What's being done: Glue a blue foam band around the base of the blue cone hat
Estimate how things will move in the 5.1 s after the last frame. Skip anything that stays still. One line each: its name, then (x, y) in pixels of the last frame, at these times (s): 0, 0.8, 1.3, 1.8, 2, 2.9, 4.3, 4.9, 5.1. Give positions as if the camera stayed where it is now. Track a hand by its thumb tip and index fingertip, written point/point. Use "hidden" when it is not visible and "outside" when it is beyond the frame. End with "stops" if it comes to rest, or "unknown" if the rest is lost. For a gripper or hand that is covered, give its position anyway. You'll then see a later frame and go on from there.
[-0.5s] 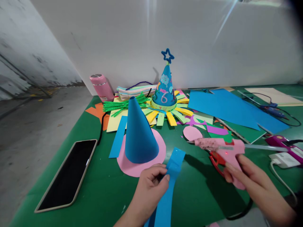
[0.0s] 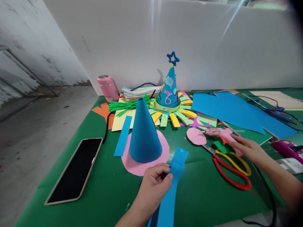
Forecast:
long blue foam band: (170, 190) (175, 199) (180, 199) (189, 200) (187, 197) (183, 192) (182, 205) (183, 208) (187, 203)
left hand: (176, 175)/(177, 179) (179, 183)/(179, 187) (181, 183)/(179, 187) (185, 192)/(178, 198) (185, 190)/(178, 198) (179, 192)/(173, 196) (184, 201)/(179, 205) (186, 206)/(179, 207) (183, 203)/(185, 198)
right hand: (230, 139)/(227, 139) (184, 168)/(175, 166) (194, 164)/(195, 167) (200, 169)/(206, 175) (195, 167)/(202, 173) (192, 173)/(198, 176) (191, 200)/(191, 196) (193, 203)/(191, 199) (196, 200)/(197, 199)

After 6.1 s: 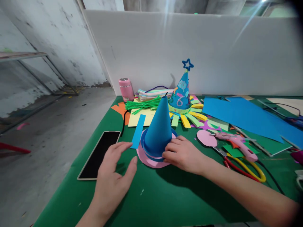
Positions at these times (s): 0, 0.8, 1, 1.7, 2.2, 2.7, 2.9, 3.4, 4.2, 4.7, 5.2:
long blue foam band: (156, 155) (158, 156) (159, 158) (162, 166) (162, 165) (165, 164) (166, 165) (166, 164) stops
blue cone hat with pink brim: (159, 134) (159, 134) (160, 135) (166, 141) (167, 138) (166, 135) (166, 135) (166, 134) (167, 133) (167, 132) (167, 135)
left hand: (134, 157)/(133, 145) (137, 145)/(138, 140) (142, 155)/(143, 146) (154, 166)/(153, 158) (155, 165)/(154, 160) (162, 166)/(165, 167) (163, 167)/(166, 169) (163, 165)/(167, 170) (164, 167)/(168, 170) (165, 166)/(169, 170) (169, 165)/(172, 168)
right hand: (165, 158)/(165, 158) (174, 155)/(177, 131) (178, 158)/(178, 135) (179, 162)/(173, 160) (180, 162)/(175, 157) (178, 164)/(174, 159) (180, 163)/(176, 161) (180, 163)/(177, 163) (179, 162)/(177, 163) (178, 162)/(177, 163) (176, 164)/(171, 163)

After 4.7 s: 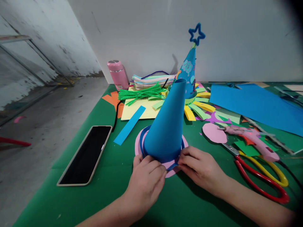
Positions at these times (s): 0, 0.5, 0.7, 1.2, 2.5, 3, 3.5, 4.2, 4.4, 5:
blue cone hat with pink brim: (167, 128) (166, 132) (167, 132) (166, 132) (168, 137) (172, 143) (168, 143) (165, 142) (166, 141) (166, 139)
left hand: (164, 171)/(168, 175) (169, 170)/(172, 173) (168, 170)/(172, 173) (168, 175)/(172, 168) (161, 171)/(145, 124) (158, 176)/(141, 129) (154, 170)/(141, 129) (157, 175)/(140, 128) (151, 166)/(139, 129) (158, 177)/(142, 128)
right hand: (181, 164)/(178, 165) (178, 168)/(172, 165) (175, 168)/(171, 169) (178, 168)/(171, 164) (179, 162)/(179, 128) unknown

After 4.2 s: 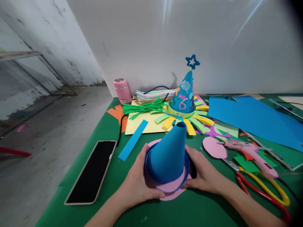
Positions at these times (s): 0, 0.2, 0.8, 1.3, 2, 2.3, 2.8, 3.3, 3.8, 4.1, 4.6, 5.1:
long blue foam band: (167, 186) (168, 188) (168, 188) (168, 189) (175, 190) (176, 188) (176, 188) (175, 187) (172, 185) (170, 182) (168, 190) (169, 190)
blue cone hat with pink brim: (169, 159) (170, 158) (170, 156) (168, 155) (168, 147) (168, 145) (169, 146) (171, 147) (171, 145) (171, 145) (171, 145) (169, 152)
left hand: (161, 193)/(145, 145) (156, 185)/(144, 146) (163, 195)/(147, 146) (160, 192)/(145, 146) (172, 197)/(174, 190) (173, 193)/(175, 192) (173, 192)/(174, 201) (172, 192)/(174, 197) (161, 199)/(166, 192) (165, 204)/(166, 191) (161, 213)/(163, 202) (161, 197)/(144, 148)
right hand: (183, 186)/(182, 145) (188, 186)/(184, 146) (183, 190)/(184, 146) (182, 193)/(183, 146) (184, 198)/(179, 185) (183, 198)/(181, 190) (186, 192)/(183, 191) (187, 189)/(181, 185) (187, 187)/(179, 182) (185, 184)/(178, 179) (183, 197)/(174, 191) (185, 194)/(185, 145)

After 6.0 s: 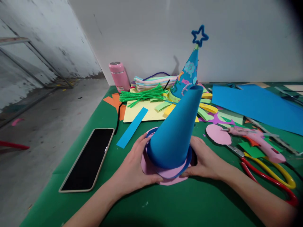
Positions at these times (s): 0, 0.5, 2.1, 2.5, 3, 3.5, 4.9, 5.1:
long blue foam band: (169, 173) (166, 170) (161, 127) (171, 171) (169, 169) (166, 170) (164, 167) (164, 167)
left hand: (161, 178)/(152, 138) (158, 173)/(149, 154) (146, 149)/(138, 128) (163, 183)/(165, 172) (176, 182)/(178, 182) (182, 184)/(184, 186) stops

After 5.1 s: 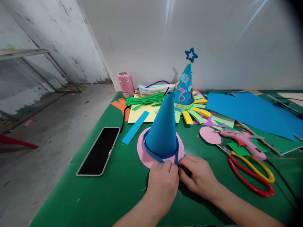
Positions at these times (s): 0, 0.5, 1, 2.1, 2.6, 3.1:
long blue foam band: (160, 159) (160, 158) (158, 158) (157, 154) (159, 153) (162, 153)
left hand: (174, 170)/(176, 176) (174, 171)/(176, 178) (172, 168)/(174, 176) (170, 164)/(173, 168) (168, 165)/(173, 168) (167, 164)/(169, 167)
right hand: (181, 169)/(182, 173) (183, 169)/(185, 173) (184, 166)/(186, 170) (177, 166)/(179, 171) (173, 167)/(175, 170) (182, 161)/(176, 158)

